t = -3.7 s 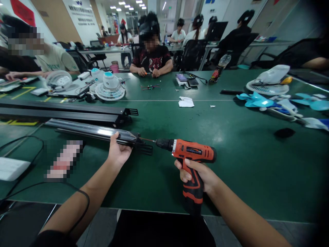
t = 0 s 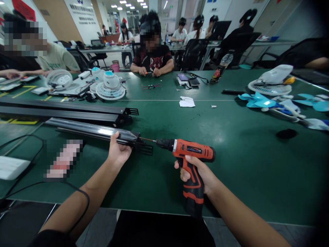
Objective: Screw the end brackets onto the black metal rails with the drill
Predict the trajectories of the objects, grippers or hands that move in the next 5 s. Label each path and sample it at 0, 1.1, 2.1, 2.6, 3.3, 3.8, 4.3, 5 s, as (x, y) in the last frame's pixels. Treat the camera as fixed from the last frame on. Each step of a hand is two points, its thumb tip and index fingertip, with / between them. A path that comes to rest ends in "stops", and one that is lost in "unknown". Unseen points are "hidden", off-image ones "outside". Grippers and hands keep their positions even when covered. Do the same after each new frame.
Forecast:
right hand: (184, 156)/(177, 167) (185, 159)/(173, 162) (185, 158)/(178, 164) (184, 158)/(177, 164) (183, 161)/(178, 164) (186, 162)/(174, 161) (193, 163)/(176, 156) (196, 153)/(174, 156)

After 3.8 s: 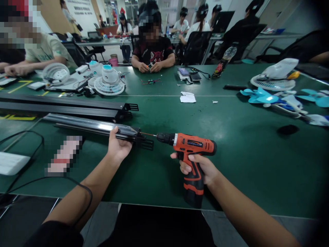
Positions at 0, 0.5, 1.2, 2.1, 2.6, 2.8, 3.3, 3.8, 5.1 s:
right hand: (187, 157)/(174, 156) (194, 158)/(177, 152) (197, 148)/(175, 152) (196, 150)/(175, 155) (195, 148)/(171, 154) (193, 149)/(172, 155) (190, 153)/(174, 152) (188, 151)/(178, 158) (188, 155)/(174, 159)

